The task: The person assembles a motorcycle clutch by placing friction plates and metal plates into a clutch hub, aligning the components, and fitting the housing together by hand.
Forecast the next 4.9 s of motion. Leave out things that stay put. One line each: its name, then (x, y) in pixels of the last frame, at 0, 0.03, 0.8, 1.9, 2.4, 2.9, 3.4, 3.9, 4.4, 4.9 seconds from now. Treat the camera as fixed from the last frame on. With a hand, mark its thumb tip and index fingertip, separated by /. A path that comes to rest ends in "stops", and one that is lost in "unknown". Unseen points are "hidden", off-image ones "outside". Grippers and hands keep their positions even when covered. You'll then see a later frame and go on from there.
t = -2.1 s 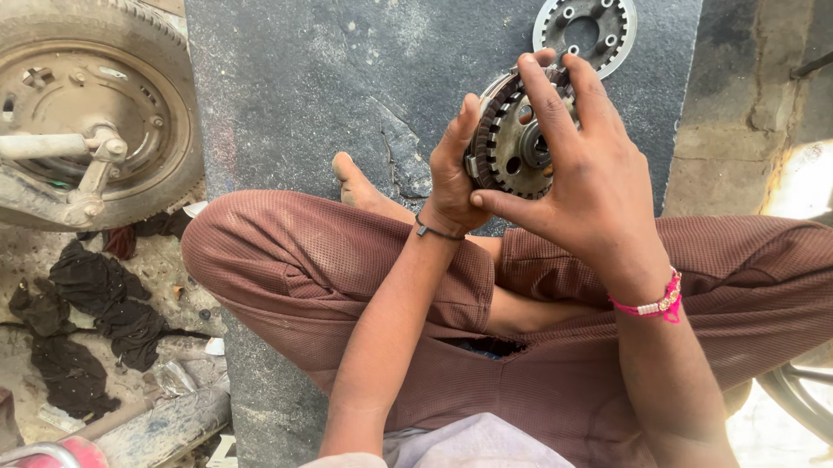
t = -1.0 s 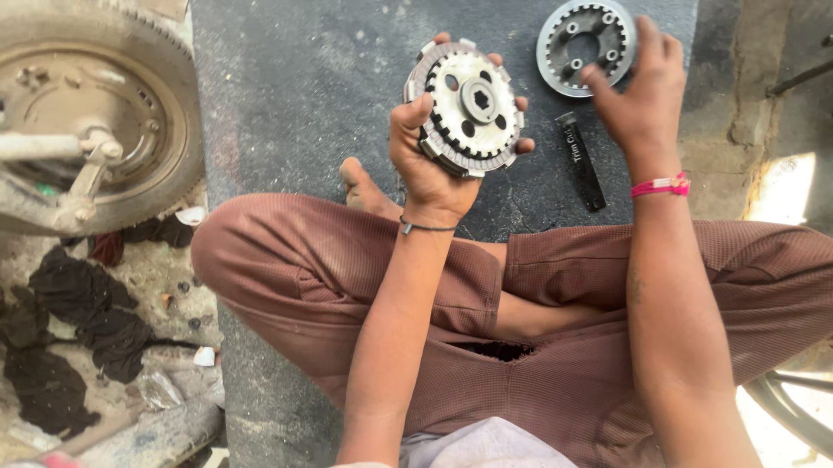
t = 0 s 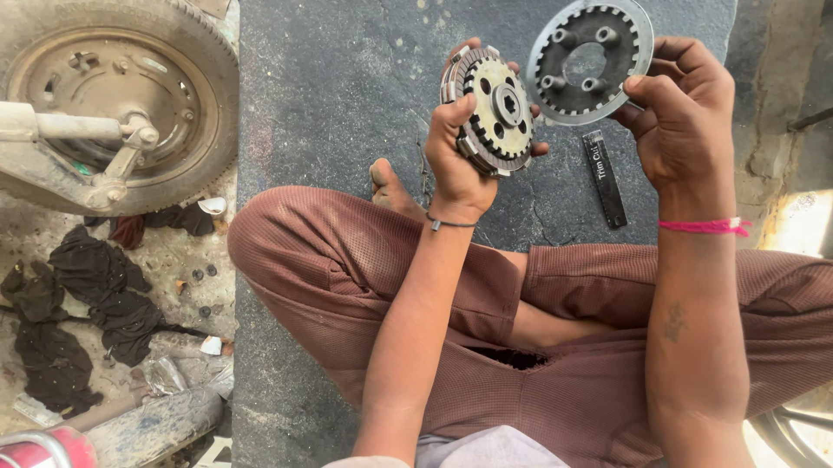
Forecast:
toothed metal clutch hub: (500, 109) (499, 109) (494, 112) (482, 123) (496, 127) (510, 132) (523, 136) (517, 115) (557, 94) (548, 91)
stack of clutch plates: (485, 112) (485, 112) (474, 112) (475, 125) (479, 144) (487, 137) (520, 136) (540, 109) (554, 90) (543, 89)
silver pressure plate with four posts: (590, 61) (587, 62) (542, 88) (503, 115) (494, 116) (514, 120) (539, 136) (557, 106) hidden hidden
left hand: (465, 103)/(479, 44) (465, 103)/(477, 43) (488, 121)/(470, 45) (474, 100)/(477, 53) (444, 89)/(490, 63) (475, 98)/(503, 77) (484, 90)/(541, 92) (465, 85)/(503, 60) (493, 84)/(497, 70) (505, 89)/(510, 82)
right hand: (633, 78)/(643, 45) (628, 79)/(640, 46) (539, 121)/(566, 83) (524, 144)/(507, 117) (507, 137)/(500, 71) (597, 133)/(531, 45) (584, 99)/(524, 48) (507, 178)/(536, 46) (577, 118)/(581, 47) (558, 124)/(601, 26)

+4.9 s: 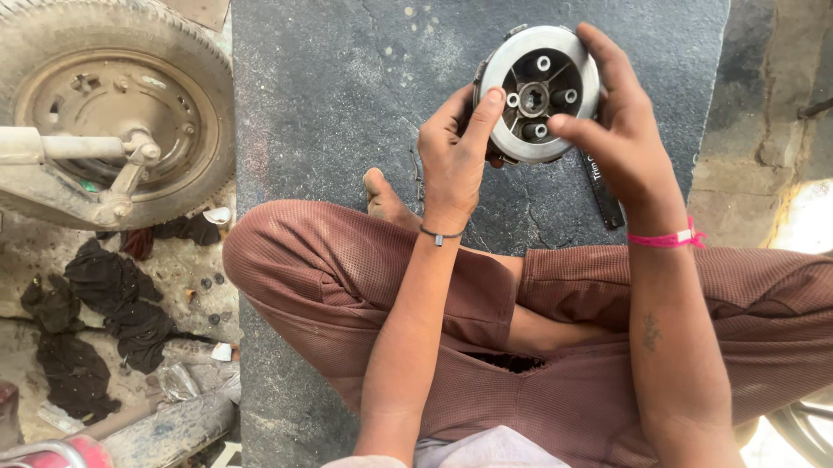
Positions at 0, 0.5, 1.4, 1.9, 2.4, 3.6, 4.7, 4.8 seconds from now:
toothed metal clutch hub: (539, 95) (555, 113) (538, 141) (544, 138) (585, 125) (576, 129) (682, 109) (672, 120)
stack of clutch plates: (534, 94) (519, 110) (501, 136) (508, 134) (526, 145) stops
left hand: (495, 96)/(502, 87) (455, 95)/(511, 87) (484, 115)/(548, 100) (486, 115)/(551, 73) (472, 124)/(548, 76) (493, 144)/(545, 80) (471, 137)/(539, 72) (473, 138)/(539, 74)
right hand: (551, 128)/(590, 27) (513, 181)/(566, 46) (507, 200)/(538, 65) (524, 186)/(558, 76) (572, 185)/(640, 60) (560, 189)/(625, 81) (703, 139)/(672, 47) (631, 202)/(687, 45)

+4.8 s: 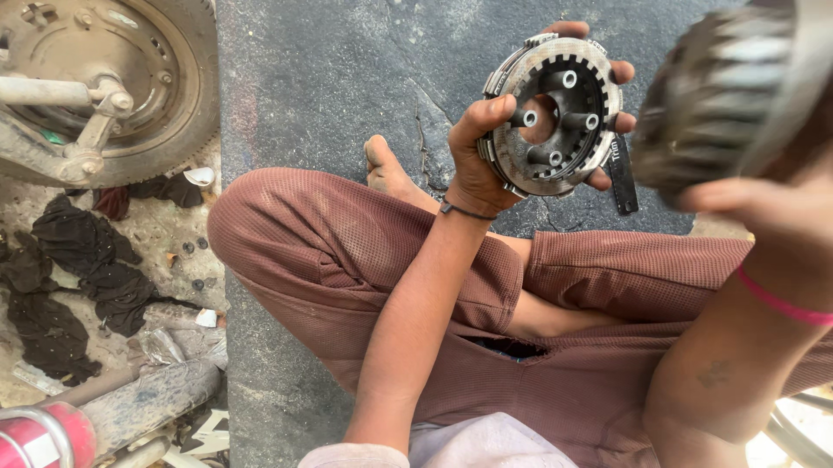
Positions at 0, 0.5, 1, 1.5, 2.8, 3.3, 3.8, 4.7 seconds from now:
toothed metal clutch hub: (735, 101) (596, 108) (593, 101) (572, 109) (558, 118) (561, 130) (565, 129) (570, 109)
stack of clutch plates: (549, 116) (535, 110) (538, 110) (511, 100) (488, 107) (486, 113) (496, 116) (518, 117)
left hand: (498, 106)/(577, 36) (525, 106)/(571, 55) (539, 89)/(577, 48) (489, 90)/(549, 80) (469, 87)/(520, 108) (473, 91)/(525, 106) (487, 93)/(549, 98) (519, 64)/(574, 66)
right hand: (677, 191)/(764, 13) (552, 185)/(655, 4) (574, 176)/(648, 12) (565, 203)/(633, 26) (544, 206)/(623, 45) (563, 220)/(610, 57) (576, 219)/(596, 63) (571, 196)/(588, 33)

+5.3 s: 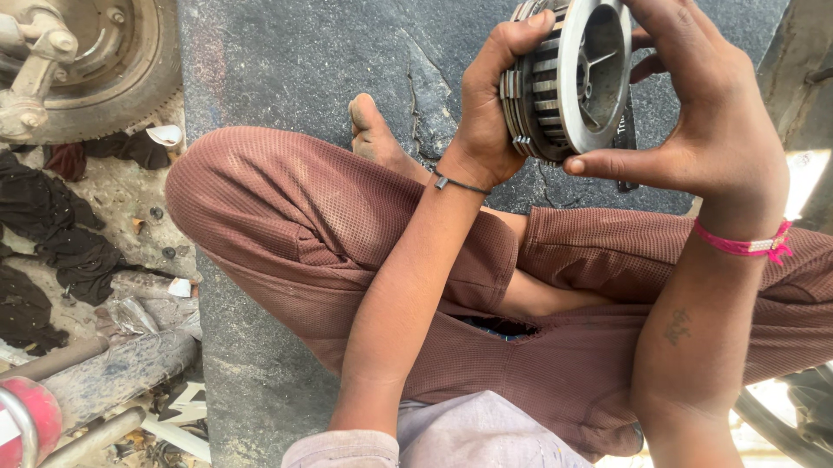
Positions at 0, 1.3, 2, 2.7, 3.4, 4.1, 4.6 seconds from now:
toothed metal clutch hub: (582, 78) (562, 81) (541, 79) (538, 85) (606, 50) (669, 36) (626, 89)
stack of clutch plates: (521, 86) (518, 85) (500, 78) (497, 88) (573, 72) (691, 87) (525, 99)
silver pressure plate with four posts: hidden hidden hidden hidden hidden (711, 49) (528, 100)
left hand: (526, 29)/(583, 33) (497, 12)/(567, 26) (484, 4)/(547, 15) (497, 24)/(543, 16) outside/(575, 5) (726, 195)/outside (489, 111)/(569, 7)
right hand: (569, 173)/outside (564, 179)/(583, 18) (547, 180)/(570, 19) (548, 180)/(571, 28) (547, 161)/outside (615, 165)/outside (590, 177)/(746, 50)

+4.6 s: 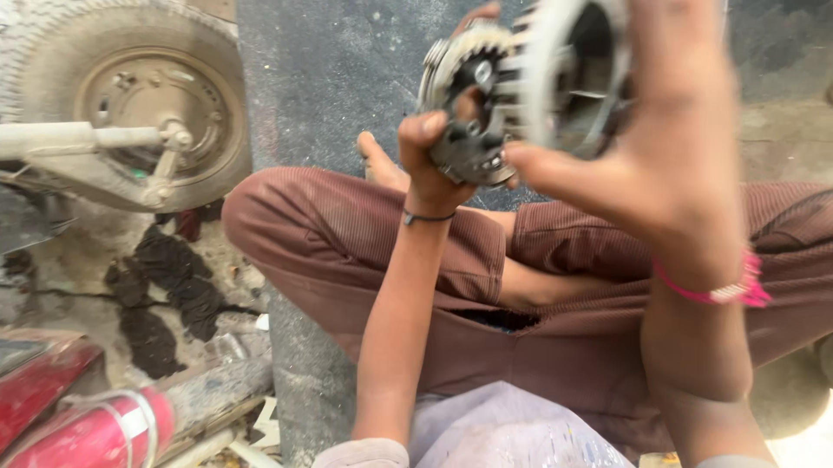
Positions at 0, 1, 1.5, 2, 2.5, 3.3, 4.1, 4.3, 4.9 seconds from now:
toothed metal clutch hub: (566, 78) hidden hidden hidden hidden (508, 110) stops
stack of clutch plates: (471, 104) (472, 88) (490, 92) (492, 86) (492, 98) (668, 37) (522, 108) (520, 110) (515, 110)
silver pressure plate with four posts: (474, 104) (471, 93) (505, 103) (500, 98) (506, 105) (420, 77) (384, 96) (396, 96) (402, 96)
left hand: (433, 117)/(496, 26) (392, 100)/(490, 48) (429, 103)/(514, 77) (443, 115)/(516, 28) (431, 113)/(531, 67) (350, 85)/(421, 25) (326, 109)/(355, 68) (341, 112)/(376, 75) (344, 107)/(388, 75)
right hand: (535, 155)/(617, 17) (576, 20)/outside (468, 189)/outside (479, 179)/outside (483, 181)/(470, 8) (633, 104)/outside (510, 158)/(507, 46) (506, 160)/(507, 50) (501, 164)/(501, 55)

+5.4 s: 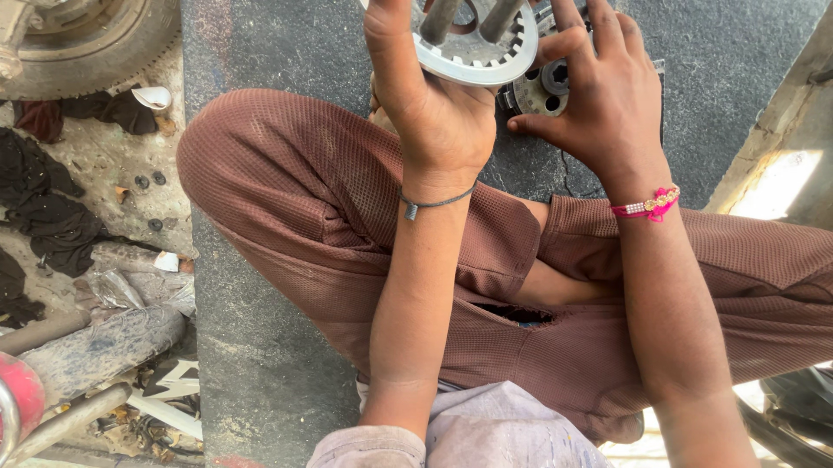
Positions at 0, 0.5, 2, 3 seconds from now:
silver pressure plate with four posts: (461, 21) (463, 22) (474, 28) (492, 42)
left hand: (385, 16)/outside (387, 14)/outside (490, 32)/outside (426, 6)/(508, 8)
right hand: (514, 128)/outside (531, 115)/outside (563, 134)/outside (564, 137)/(608, 3)

